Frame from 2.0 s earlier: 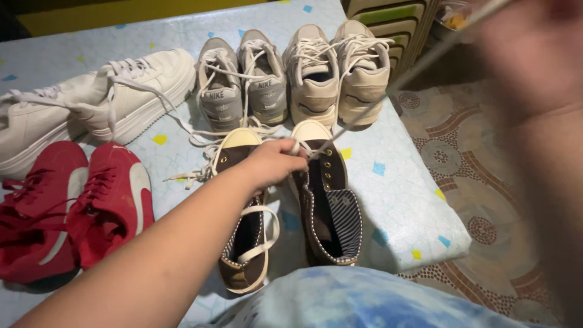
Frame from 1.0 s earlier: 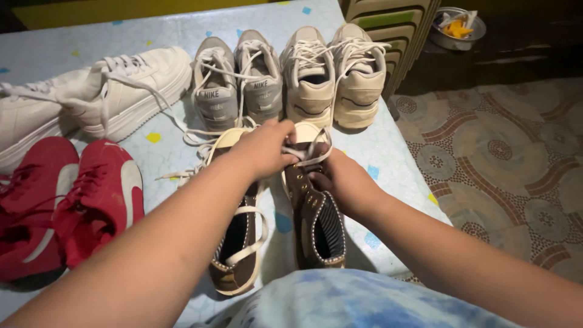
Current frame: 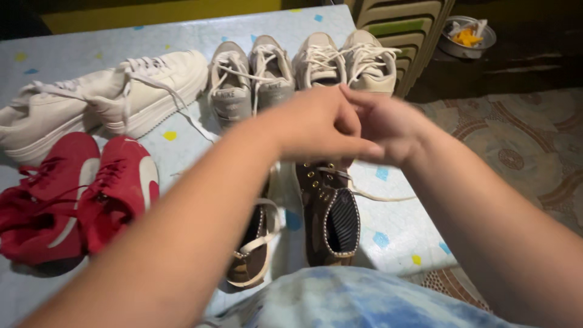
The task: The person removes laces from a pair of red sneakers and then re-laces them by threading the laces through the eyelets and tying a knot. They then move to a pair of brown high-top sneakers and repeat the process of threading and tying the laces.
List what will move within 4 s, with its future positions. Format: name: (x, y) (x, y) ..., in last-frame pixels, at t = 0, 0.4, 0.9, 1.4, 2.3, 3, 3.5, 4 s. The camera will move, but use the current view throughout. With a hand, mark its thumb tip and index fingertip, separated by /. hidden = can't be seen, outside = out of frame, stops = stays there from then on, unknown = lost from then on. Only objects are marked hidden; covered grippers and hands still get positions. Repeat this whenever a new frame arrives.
white shoelace: (335, 173) (327, 163) (349, 165) (413, 165) (349, 131) (335, 144) (336, 148) (335, 151)
left hand: (356, 137)/(340, 141) (367, 39)/(369, 75) (392, 40)/(400, 43) (426, 150)/(413, 154) (331, 144)/(323, 141) (318, 150)/(315, 138) (325, 164)/(319, 154) (325, 168)/(323, 161)
right hand: (354, 88)/(332, 115) (443, 26)/(446, 57) (508, 75)/(516, 113) (438, 80)/(419, 110) (407, 118)/(391, 113) (344, 155)/(344, 148) (340, 165)/(337, 160) (331, 170)/(342, 153)

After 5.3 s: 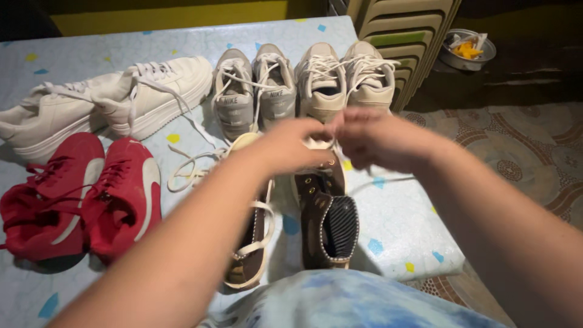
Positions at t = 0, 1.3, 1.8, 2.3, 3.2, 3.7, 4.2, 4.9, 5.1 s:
white shoelace: (322, 148) (305, 165) (322, 167) (323, 164) (318, 167) (323, 166) (316, 169) (273, 181) (280, 182)
left hand: (311, 157)/(310, 136) (314, 100)/(303, 118) (327, 189)/(315, 175) (335, 196)/(332, 179) (326, 187)/(323, 180) (327, 191)/(326, 177) (315, 94)/(322, 97) (179, 200)/(172, 196) (267, 159)/(265, 147)
right hand: (339, 130)/(343, 138) (391, 156)/(390, 173) (366, 164)/(362, 156) (341, 166)/(344, 169) (353, 179)/(353, 172) (339, 182)/(349, 173) (349, 127)/(342, 152) (298, 192)/(294, 176) (300, 179)/(298, 172)

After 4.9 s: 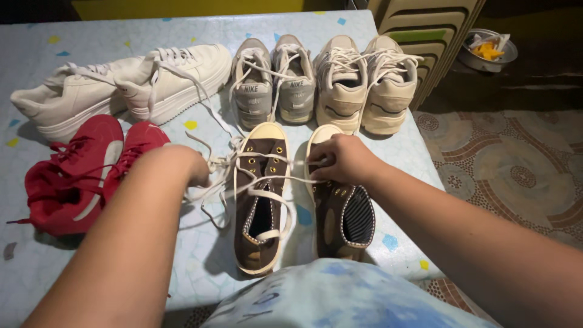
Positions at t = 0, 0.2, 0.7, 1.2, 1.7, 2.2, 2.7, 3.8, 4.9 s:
white shoelace: (293, 166) (303, 166) (330, 158) (330, 154) (322, 155) (333, 156) (325, 160) (329, 157) (333, 160)
left hand: (201, 179)/(194, 175) (292, 143)/(289, 130) (305, 81)/(295, 105) (325, 109)/(314, 129) (318, 152)/(319, 161) (328, 148)/(328, 148) (317, 158)/(313, 158) (324, 165)/(314, 171) (330, 179)/(315, 167)
right hand: (318, 178)/(315, 163) (321, 165)/(320, 159) (419, 77)/(424, 84) (354, 91)/(346, 101) (333, 144)/(334, 164) (321, 133)/(318, 136) (338, 174)/(339, 174) (332, 171)/(333, 170) (349, 160)/(351, 173)

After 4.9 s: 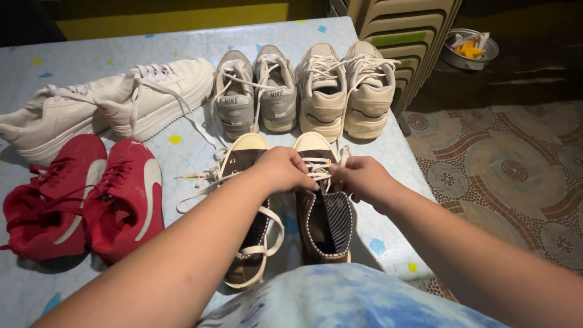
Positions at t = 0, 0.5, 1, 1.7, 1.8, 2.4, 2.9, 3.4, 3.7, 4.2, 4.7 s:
white shoelace: (318, 169) (324, 167) (327, 174) (326, 166) (321, 161) (321, 168) (338, 169) (332, 167) (315, 170) (325, 169) (331, 177)
left hand: (314, 189)/(300, 177) (311, 188)/(295, 171) (298, 176)/(287, 183) (324, 133)/(318, 150) (295, 124)/(287, 140) (331, 155)/(324, 155) (323, 189)/(315, 181) (334, 198)/(331, 176) (330, 143)/(320, 122) (278, 4)/(293, 33) (319, 170)/(306, 180)
right hand: (333, 168)/(336, 181) (373, 146)/(368, 163) (439, 159)/(437, 151) (495, 93)/(496, 88) (553, 98)/(549, 99) (436, 119)/(444, 121) (371, 163)/(364, 166) (344, 190)/(344, 193) (335, 185)/(333, 181) (329, 130)/(318, 148) (353, 136)/(354, 144)

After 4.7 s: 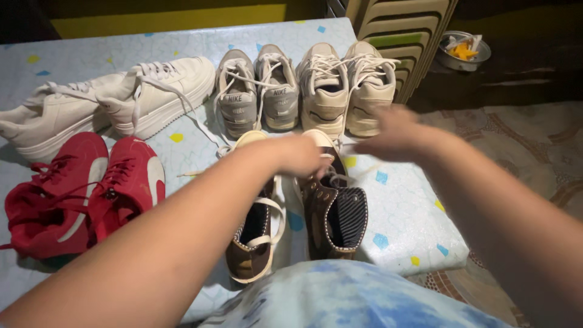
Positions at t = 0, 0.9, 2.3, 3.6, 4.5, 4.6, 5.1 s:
brown high-top sneaker: (330, 196) (328, 193) (326, 198) (338, 205) (344, 213) (342, 211) (331, 207)
white shoelace: (335, 173) (329, 164) (318, 163) (343, 169) (336, 171) (334, 170) (315, 174)
left hand: (323, 167)/(310, 177) (305, 101)/(301, 125) (313, 184)/(310, 183) (333, 203)/(315, 192) (341, 201)/(316, 188) (336, 198)/(306, 184) (156, 155)/(136, 144)
right hand: (358, 132)/(358, 140) (359, 57)/(372, 80) (327, 189)/(320, 187) (367, 163)/(362, 163) (362, 199)/(351, 190) (352, 190)/(347, 183) (356, 172)/(354, 191)

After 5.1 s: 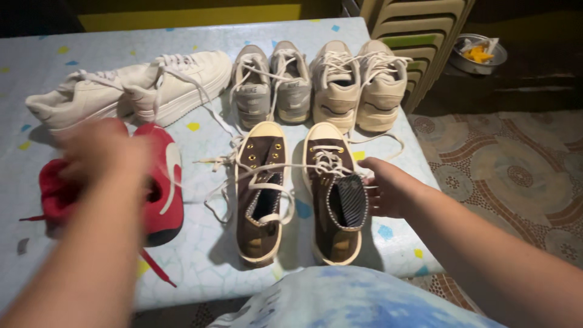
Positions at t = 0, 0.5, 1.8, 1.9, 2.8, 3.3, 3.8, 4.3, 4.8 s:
white shoelace: (319, 164) (324, 162) (305, 154) (314, 156) (320, 162) (335, 161) (343, 167) (337, 160) (338, 162)
left hand: (171, 138)/(153, 128) (289, 139)/(274, 126) (299, 114)/(310, 119) (299, 140)/(304, 145) (315, 181)/(313, 179) (345, 177)/(326, 162) (352, 181)/(319, 184) (334, 185)/(331, 193) (335, 175)/(330, 187)
right hand: (359, 162)/(357, 181) (403, 114)/(404, 125) (325, 165)/(346, 156) (328, 178)/(330, 174) (333, 186)/(327, 184) (409, 104)/(382, 104) (499, 60)/(483, 60) (355, 184)/(351, 184) (354, 189)/(353, 176)

